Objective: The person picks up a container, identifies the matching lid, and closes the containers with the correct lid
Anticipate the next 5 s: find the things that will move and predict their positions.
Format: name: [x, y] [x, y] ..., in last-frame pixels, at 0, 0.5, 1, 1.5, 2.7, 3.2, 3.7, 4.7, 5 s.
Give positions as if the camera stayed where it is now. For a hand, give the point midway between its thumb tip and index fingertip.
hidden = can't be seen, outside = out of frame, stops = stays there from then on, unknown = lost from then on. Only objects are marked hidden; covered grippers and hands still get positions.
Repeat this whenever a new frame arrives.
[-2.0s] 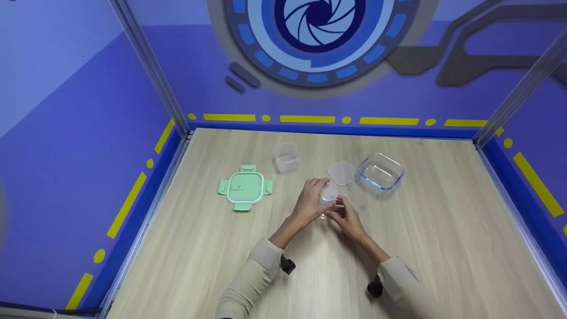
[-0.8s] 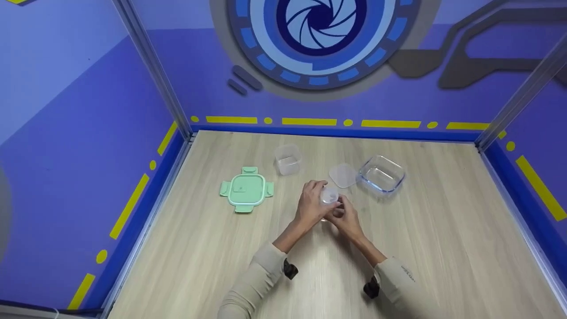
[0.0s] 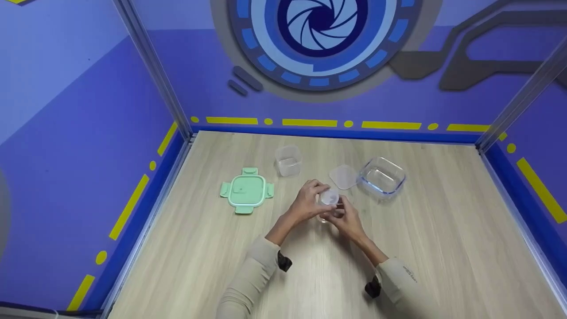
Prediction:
clear cylindrical jar: [326, 212] [326, 213] [326, 213] [325, 213] [367, 222] [416, 200] [424, 185] stops
round translucent jar lid: [329, 197] [329, 197] [329, 198] [329, 198] [372, 209] [425, 188] [433, 174] stops
left hand: [336, 201] [336, 200] [336, 200] [336, 202] [284, 206] [279, 209] [274, 209] [270, 208] unknown
right hand: [329, 209] [330, 210] [329, 210] [328, 211] [370, 221] [419, 203] [427, 190] unknown

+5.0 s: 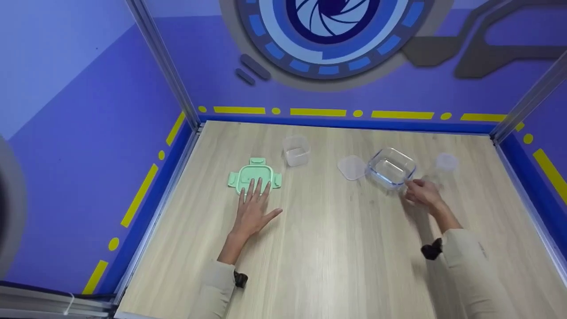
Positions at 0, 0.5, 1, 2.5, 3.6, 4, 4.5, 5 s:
square glass container: [391, 169] [391, 171] [389, 189] [338, 202] stops
green lid with locking tabs: [255, 180] [255, 180] [255, 180] [255, 180] [255, 181] [256, 182] [258, 190] [270, 183]
right hand: [411, 185] [408, 185] [408, 196] [358, 206] stops

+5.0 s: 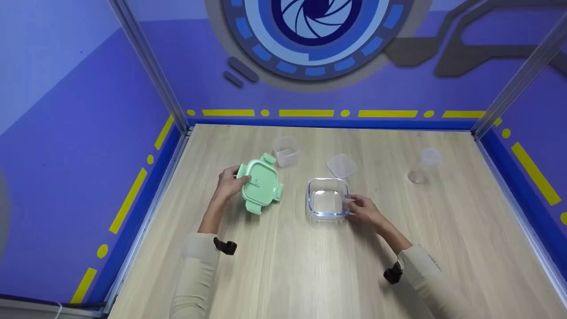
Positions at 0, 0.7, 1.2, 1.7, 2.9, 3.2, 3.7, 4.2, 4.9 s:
green lid with locking tabs: [260, 183] [290, 164] [318, 173] [319, 182] [321, 191] stops
left hand: [253, 176] [287, 174] [311, 183] [324, 194] [313, 190] [313, 195] [316, 194] [316, 196] [332, 200]

